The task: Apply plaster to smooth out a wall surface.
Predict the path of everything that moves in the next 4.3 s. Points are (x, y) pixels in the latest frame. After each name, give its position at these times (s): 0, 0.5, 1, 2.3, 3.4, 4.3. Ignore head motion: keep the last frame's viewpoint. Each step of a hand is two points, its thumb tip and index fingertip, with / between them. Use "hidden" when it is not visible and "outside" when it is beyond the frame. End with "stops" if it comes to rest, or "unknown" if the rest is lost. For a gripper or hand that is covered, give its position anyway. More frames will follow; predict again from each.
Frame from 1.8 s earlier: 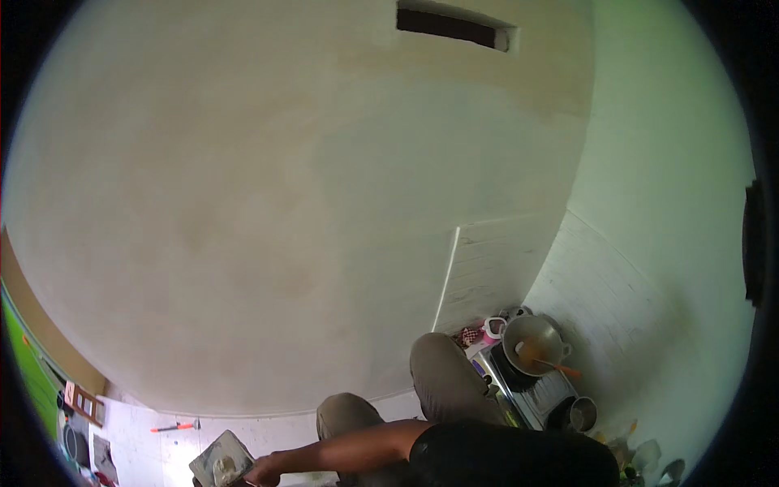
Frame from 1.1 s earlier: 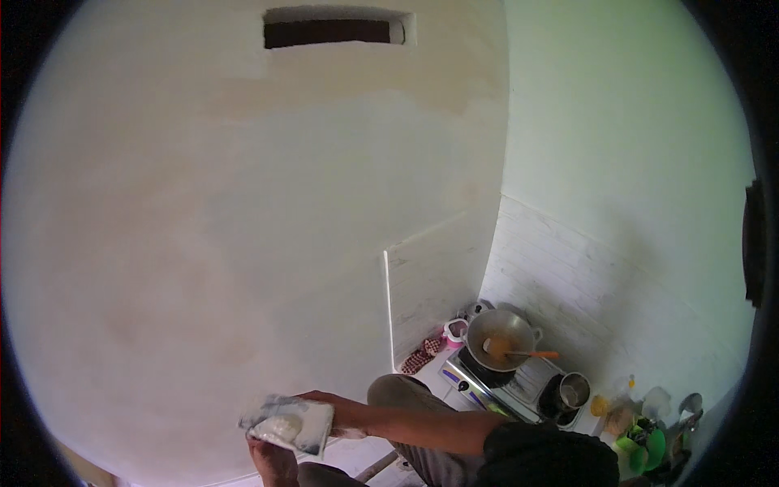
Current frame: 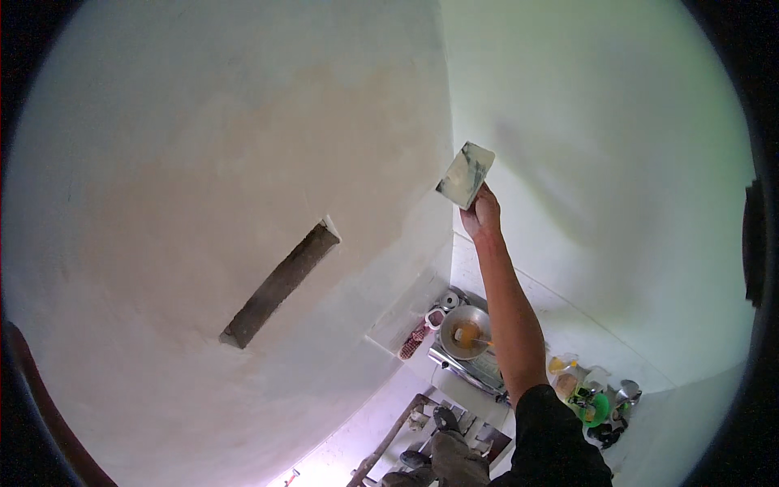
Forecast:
flat rectangular plastering scraper: (465, 174) (452, 117) (444, 87) (439, 79) (368, 82) (407, 103)
right hand: (472, 177)/(465, 166) (458, 116)/(454, 109) (450, 83)/(449, 79) (444, 75)/(444, 73) (375, 82)/(380, 77) (413, 97)/(414, 97)

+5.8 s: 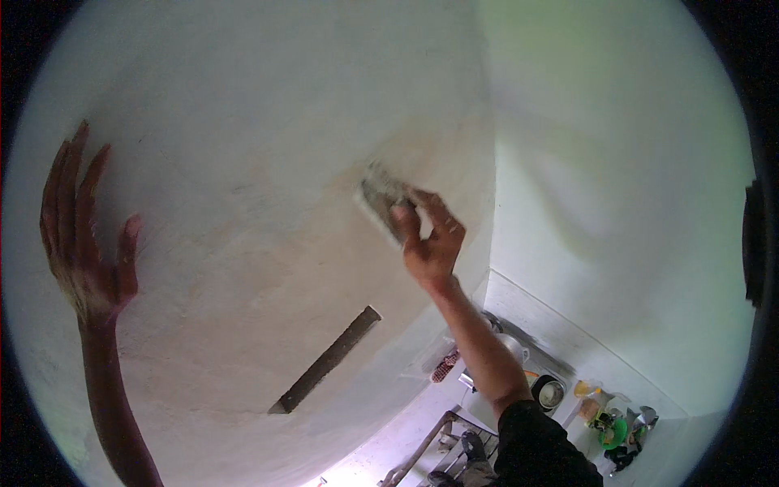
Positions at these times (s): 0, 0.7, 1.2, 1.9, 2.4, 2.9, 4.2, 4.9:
flat rectangular plastering scraper: (385, 202) (470, 137) (497, 138) (472, 160) (465, 148) (350, 237) (344, 261) (379, 217)
right hand: (399, 202)/(405, 187) (477, 140)/(482, 132) (501, 132)/(499, 125) (488, 157)/(485, 144) (472, 142)/(475, 134) (370, 241)/(375, 225) (367, 270)/(369, 258) (389, 221)/(397, 207)

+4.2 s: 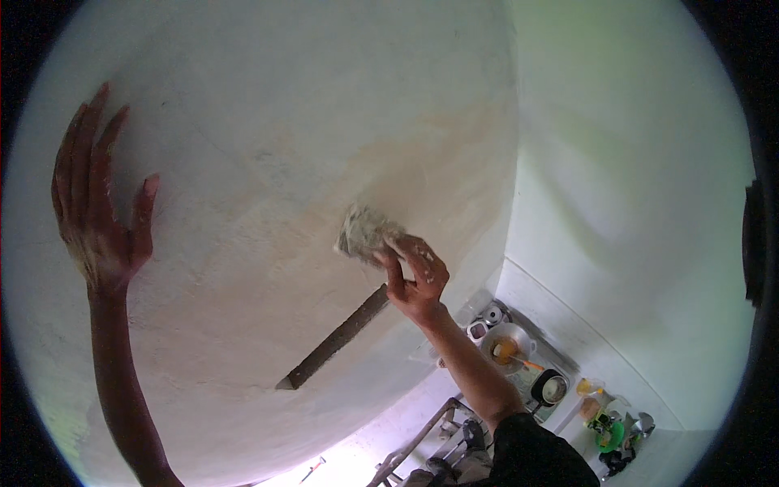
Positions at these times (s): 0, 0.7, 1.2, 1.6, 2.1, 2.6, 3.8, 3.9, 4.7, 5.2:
flat rectangular plastering scraper: (368, 234) (405, 192) (382, 194) (314, 273) (365, 197) (341, 196) (255, 278) (286, 254) (382, 196) (253, 277)
left hand: (142, 164)/(121, 104) (151, 157)/(130, 99) (158, 154)/(136, 98) (153, 151)/(129, 93) (161, 155)/(136, 97) (166, 150)/(139, 94) (155, 151)/(127, 94) (156, 149)/(128, 96) (154, 139)/(130, 89) (150, 145)/(125, 89)
right hand: (390, 244)/(393, 231) (415, 195)/(424, 183) (395, 206)/(409, 191) (337, 275)/(342, 258) (374, 199)/(387, 183) (354, 215)/(366, 195) (283, 280)/(282, 264) (309, 263)/(313, 245) (386, 199)/(396, 185) (284, 286)/(281, 271)

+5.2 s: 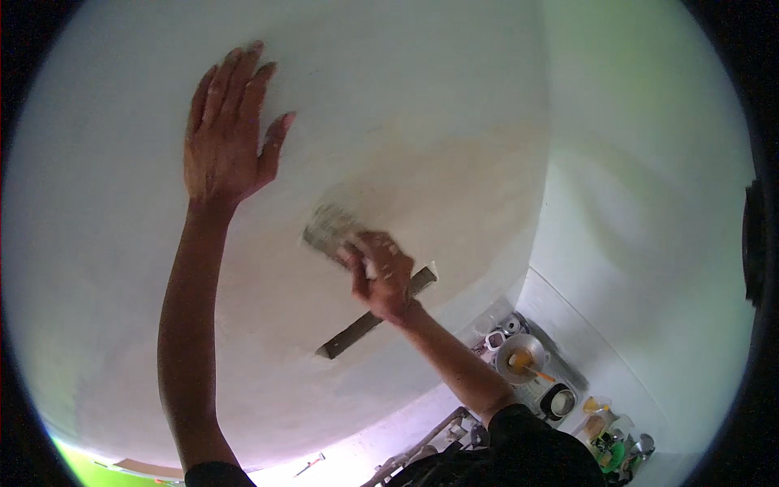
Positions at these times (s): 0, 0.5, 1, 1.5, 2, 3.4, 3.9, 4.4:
flat rectangular plastering scraper: (333, 233) (435, 168) (490, 214) (474, 187) (448, 196) (420, 204) (315, 384) (449, 272)
left hand: (281, 107)/(270, 58) (277, 110)/(267, 63) (280, 99)/(271, 53) (276, 110)/(265, 64) (274, 110)/(264, 63) (284, 105)/(280, 61) (281, 116)/(262, 70) (402, 408)/(400, 397)
right hand: (358, 243)/(360, 229) (439, 176)/(447, 169) (497, 226)/(489, 217) (479, 195)/(487, 181) (460, 199)/(458, 188) (427, 206)/(436, 197) (324, 380)/(322, 371) (452, 273)/(456, 263)

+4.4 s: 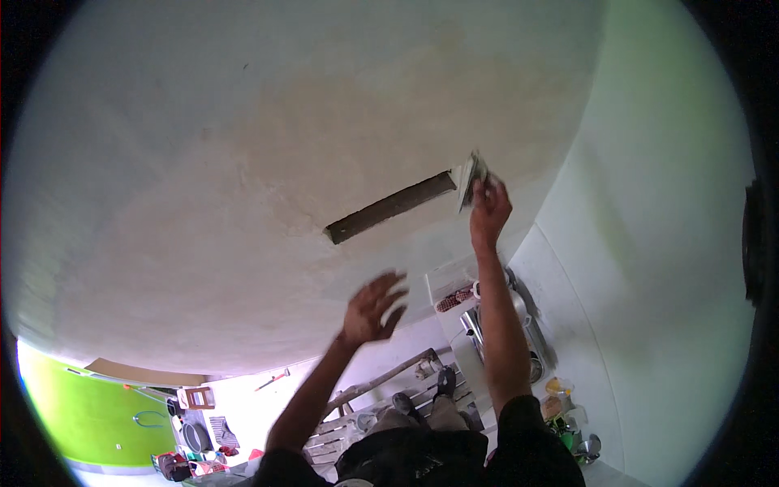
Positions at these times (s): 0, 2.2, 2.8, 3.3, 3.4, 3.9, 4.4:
flat rectangular plastering scraper: (471, 180) (430, 379) (431, 384) (443, 369) (455, 365) (463, 346) (446, 331)
left hand: (397, 304)/(400, 289) (339, 430)/(336, 432) (332, 419)/(332, 420) (337, 418)/(334, 418) (343, 415)/(340, 416) (354, 406)/(352, 408) (361, 385)/(359, 389)
right hand: (475, 181)/(480, 174) (424, 390)/(427, 378) (441, 381)/(435, 377) (455, 367)/(448, 361) (466, 361)/(457, 355) (461, 343)/(454, 340) (460, 331)/(453, 326)

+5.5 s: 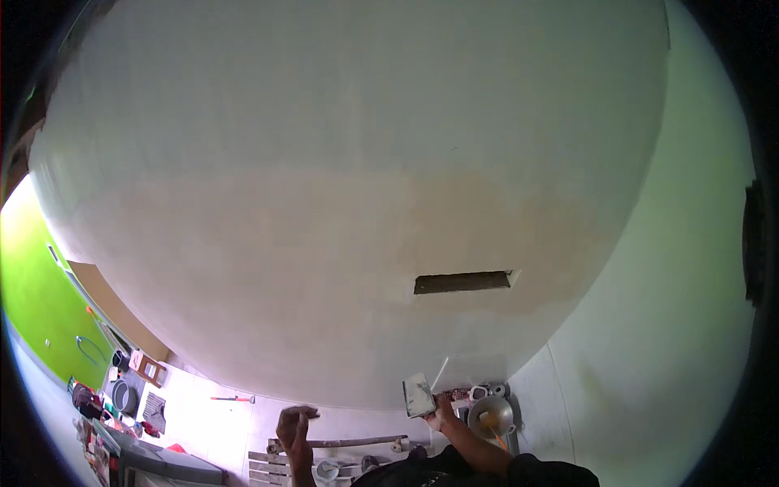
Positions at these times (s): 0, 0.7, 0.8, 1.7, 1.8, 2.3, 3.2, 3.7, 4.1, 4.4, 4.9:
flat rectangular plastering scraper: (419, 396) (420, 416) (412, 411) (388, 397) (384, 397) (361, 414) (327, 449) (319, 452) (305, 460) (292, 465) (294, 465)
left hand: (300, 420)/(303, 418) outside/(216, 485) outside/(193, 473) (295, 419)/(295, 418) (308, 447)/(307, 446) (333, 479)/(330, 480) outside outside outside outside outside
right hand: (427, 391)/(415, 389) (427, 390)/(412, 390) (419, 390)/(406, 390) (404, 393)/(389, 393) (397, 393)/(384, 393) (371, 401)/(361, 408) (328, 442)/(323, 450) (322, 447)/(318, 452) (305, 454)/(304, 458) (289, 456)/(290, 458) (290, 461)/(290, 457)

